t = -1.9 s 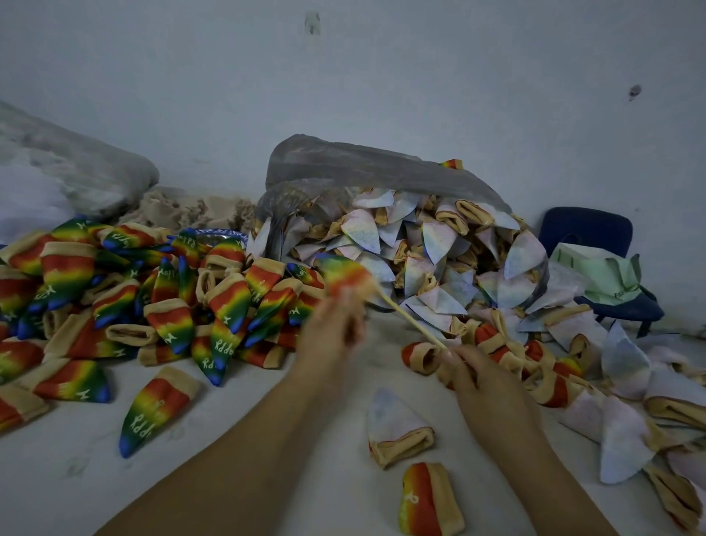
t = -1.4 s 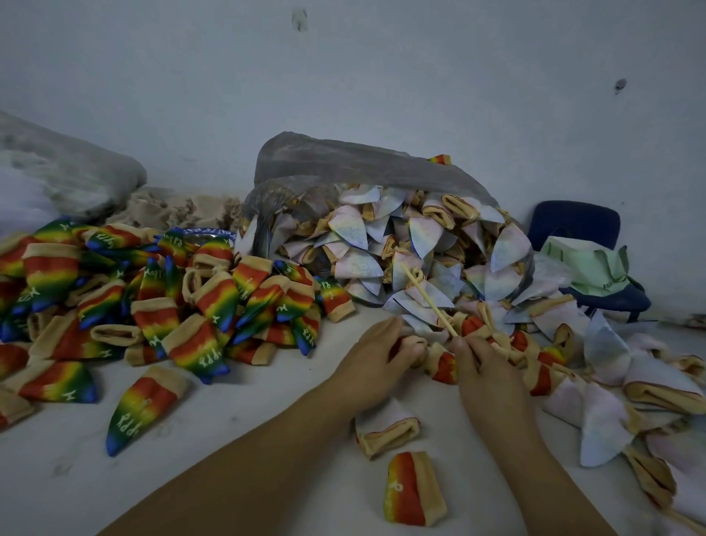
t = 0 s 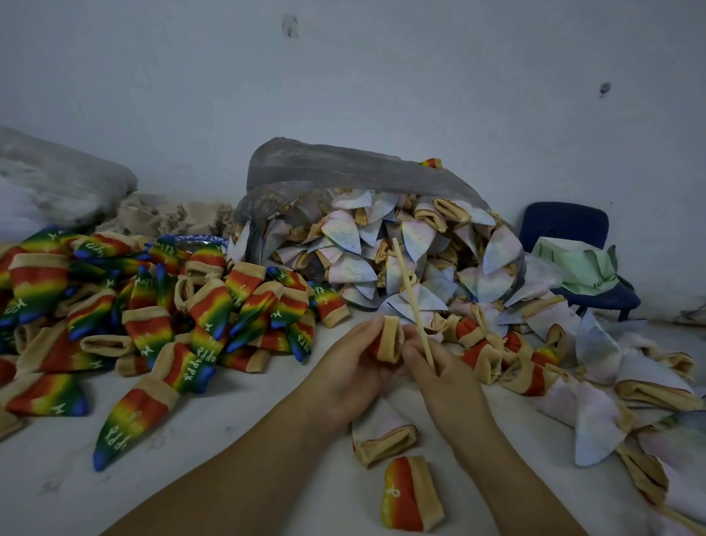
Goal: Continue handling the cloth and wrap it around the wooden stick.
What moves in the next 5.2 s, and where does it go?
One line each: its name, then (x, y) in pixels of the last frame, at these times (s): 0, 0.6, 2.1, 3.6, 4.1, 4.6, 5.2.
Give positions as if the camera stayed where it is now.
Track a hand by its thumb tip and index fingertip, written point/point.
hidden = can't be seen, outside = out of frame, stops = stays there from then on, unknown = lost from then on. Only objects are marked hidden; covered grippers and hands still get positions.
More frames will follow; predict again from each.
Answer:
wooden stick: (416, 309) (391, 343) (378, 358) (392, 350) (398, 350) (409, 343) (407, 347)
rainbow cloth cone with tan cuff: (387, 339) (323, 320) (321, 325) (340, 322) (348, 323) (365, 310) (364, 314)
left hand: (381, 315)/(407, 326) (322, 292)/(342, 301) (350, 304)/(344, 329) (334, 287)/(381, 333) (357, 303)/(379, 310) (360, 303)/(379, 310) (357, 301)/(364, 304)
right hand: (408, 342)/(397, 349) (415, 355)/(417, 375) (388, 361)/(399, 391) (407, 357)/(395, 360) (413, 361)/(393, 340) (414, 351)/(401, 346) (415, 353)/(402, 344)

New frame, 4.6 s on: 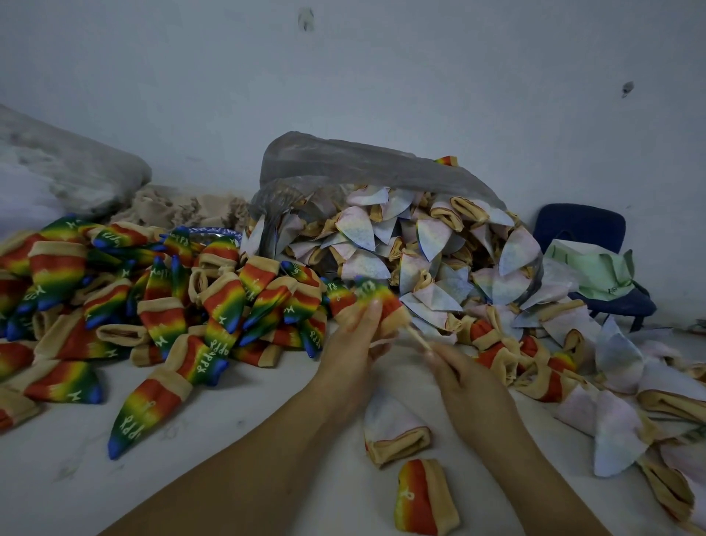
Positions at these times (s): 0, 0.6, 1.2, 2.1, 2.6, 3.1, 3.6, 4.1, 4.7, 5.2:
wooden stick: (424, 344) (421, 348) (419, 352) (403, 345) (411, 342) (407, 342) (427, 336) (419, 343) (422, 350) (461, 316)
rainbow cloth cone with tan cuff: (381, 308) (378, 312) (371, 328) (367, 307) (365, 301) (379, 305) (387, 313) (385, 313) (372, 318) (356, 309)
left hand: (375, 302)/(394, 309) (371, 299)/(378, 303) (376, 305)/(394, 296) (373, 272)/(383, 328) (339, 272)/(365, 303) (370, 287)/(380, 310) (385, 287)/(390, 328) (382, 299)/(382, 327) (360, 289)/(368, 297) (342, 295)/(342, 290)
right hand: (429, 352)/(415, 347) (430, 354)/(416, 344) (430, 356)/(412, 353) (406, 350)/(398, 382) (415, 353)/(416, 383) (407, 341)/(399, 383) (435, 342)/(427, 365) (418, 345)/(414, 375) (422, 352)/(418, 367) (463, 339)/(461, 370)

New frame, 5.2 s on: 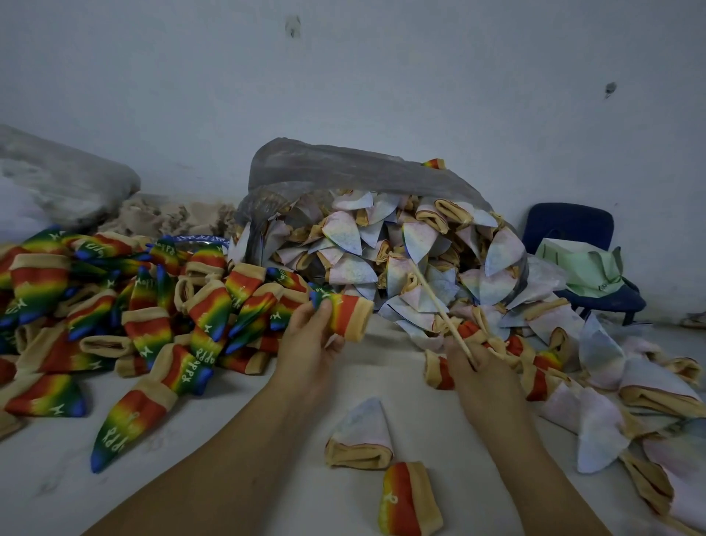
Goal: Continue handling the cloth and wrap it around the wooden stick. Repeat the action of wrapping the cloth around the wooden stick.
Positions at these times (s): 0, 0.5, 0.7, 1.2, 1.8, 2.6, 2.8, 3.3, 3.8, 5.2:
wooden stick: (446, 318) (437, 318) (455, 318) (446, 331) (468, 338) (482, 345) (482, 343) (469, 339) (470, 336) (456, 320)
rainbow cloth cone with tan cuff: (343, 314) (401, 354) (413, 352) (408, 337) (410, 337) (297, 265) (190, 257) hidden hidden hidden
rainbow cloth cone with pale lining: hidden hidden hidden hidden hidden hidden hidden (421, 340) (416, 317) (408, 336)
left hand: (328, 300)/(328, 295) (384, 317)/(394, 328) (395, 317)/(405, 329) (399, 323)/(394, 344) (383, 318)/(389, 322) (287, 274)/(330, 265) (377, 314)/(376, 297) (414, 350)/(420, 332) (398, 322)/(403, 331) (394, 329)/(407, 320)
right hand: (448, 340)/(447, 371) (411, 338)/(406, 357) (419, 335)/(413, 353) (411, 342)/(411, 357) (445, 322)/(423, 317) (459, 324)/(435, 348) (457, 335)/(437, 349) (446, 344)/(434, 365) (451, 338)/(433, 348) (429, 335)/(420, 342)

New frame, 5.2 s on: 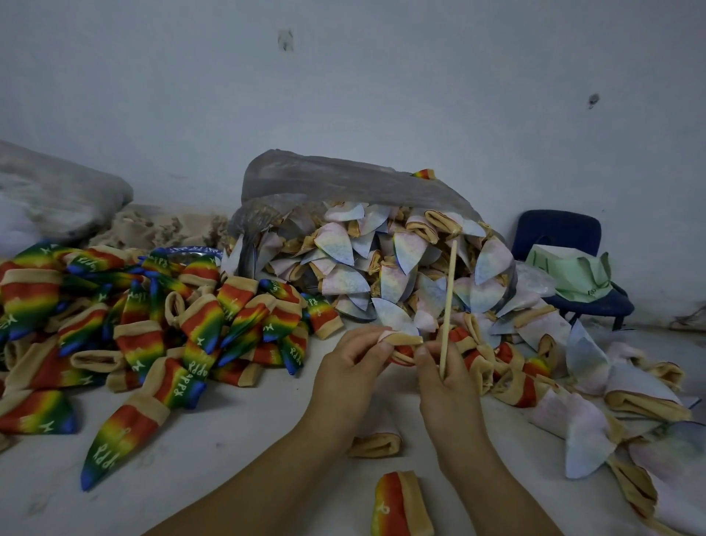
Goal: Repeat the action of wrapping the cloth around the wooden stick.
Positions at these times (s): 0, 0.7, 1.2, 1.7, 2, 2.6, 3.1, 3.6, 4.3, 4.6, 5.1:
wooden stick: (446, 329) (445, 346) (449, 358) (451, 352) (459, 343) (456, 340) (444, 352) (422, 328) (450, 326) (456, 332) (466, 343)
rainbow cloth cone with pale lining: (399, 346) (399, 344) (404, 356) (405, 361) (414, 355) (412, 351) (401, 353) (396, 356) (413, 374) (418, 373) (420, 355)
left hand: (385, 339)/(398, 330) (386, 343)/(390, 344) (395, 345)/(402, 346) (389, 333)/(404, 348) (398, 353)/(404, 350) (385, 348)/(395, 351) (383, 348)/(392, 345) (377, 340)/(387, 349) (410, 362)/(423, 349) (412, 360)/(392, 371) (423, 373)/(412, 360)
right hand: (419, 344)/(411, 351) (420, 342)/(412, 351) (424, 351)/(419, 356) (426, 349)/(416, 354) (434, 340)/(422, 344) (430, 345)/(418, 348) (421, 348)/(411, 354) (393, 347)/(394, 340) (427, 338)/(414, 338) (434, 332)/(421, 339) (428, 333)/(427, 351)

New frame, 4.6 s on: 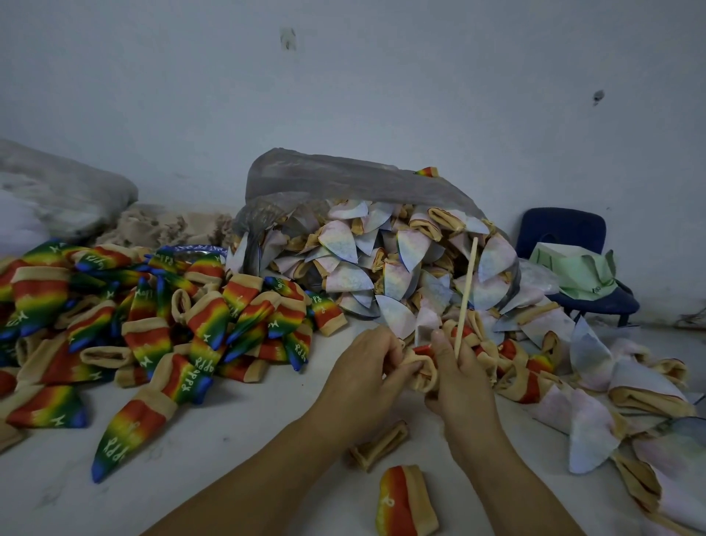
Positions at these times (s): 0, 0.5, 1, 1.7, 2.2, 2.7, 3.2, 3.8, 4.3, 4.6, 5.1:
wooden stick: (460, 328) (469, 339) (486, 337) (426, 327) (445, 322) (463, 321) (445, 312) (446, 311) (466, 314) (467, 314) (456, 310)
rainbow cloth cone with pale lining: (421, 369) (424, 351) (438, 361) (410, 391) stops
rainbow cloth cone with pale lining: (379, 443) (379, 443) (375, 437) (370, 385) (400, 372) (416, 361) (413, 354) (407, 350) (411, 350) (416, 353) (415, 357)
left hand: (415, 357)/(396, 367) (427, 369)/(416, 357) (408, 399)/(404, 392) (356, 324)/(353, 363) (396, 330)/(388, 341) (416, 349)/(438, 346) (403, 344)/(417, 342) (397, 337)/(410, 336) (401, 336)/(416, 332) (406, 341)/(424, 344) (402, 345)/(420, 346)
right hand: (438, 328)/(425, 335) (431, 329)/(430, 348) (455, 333)/(457, 355) (412, 346)/(399, 357) (417, 339)/(411, 351) (427, 333)/(427, 344) (422, 334)/(422, 346) (419, 334)/(423, 321) (426, 328)/(427, 336) (438, 325)/(424, 334) (441, 330)/(422, 337)

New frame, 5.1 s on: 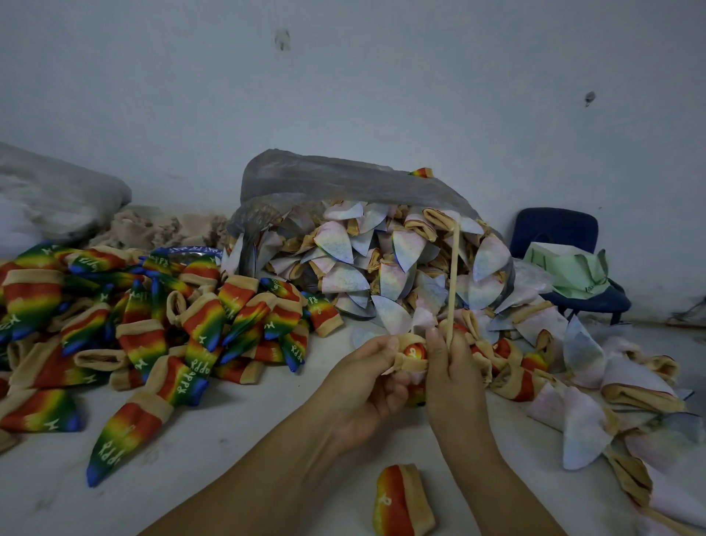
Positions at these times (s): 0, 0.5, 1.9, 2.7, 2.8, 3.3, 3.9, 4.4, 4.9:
wooden stick: (451, 309) (439, 314) (444, 330) (441, 339) (436, 341) (376, 357) (376, 367) (376, 361) (375, 367)
rainbow cloth cone with pale lining: (411, 356) (399, 349) (400, 337) (388, 341) (384, 340) (320, 336) (336, 340) (329, 330) (327, 322)
left hand: (399, 344)/(416, 345) (396, 327)/(404, 335) (387, 329)/(401, 324) (375, 306)/(381, 299) (402, 323)/(402, 306) (318, 311)/(334, 320) (348, 327)/(346, 317) (356, 320)/(339, 349) (344, 304)/(348, 355)
right hand: (436, 329)/(418, 336) (405, 335)/(409, 340) (409, 337)/(407, 340) (409, 340)/(400, 344) (403, 339)/(392, 347) (394, 370)/(399, 398) (386, 371)/(396, 397) (387, 369)/(405, 399) (376, 370)/(371, 388)

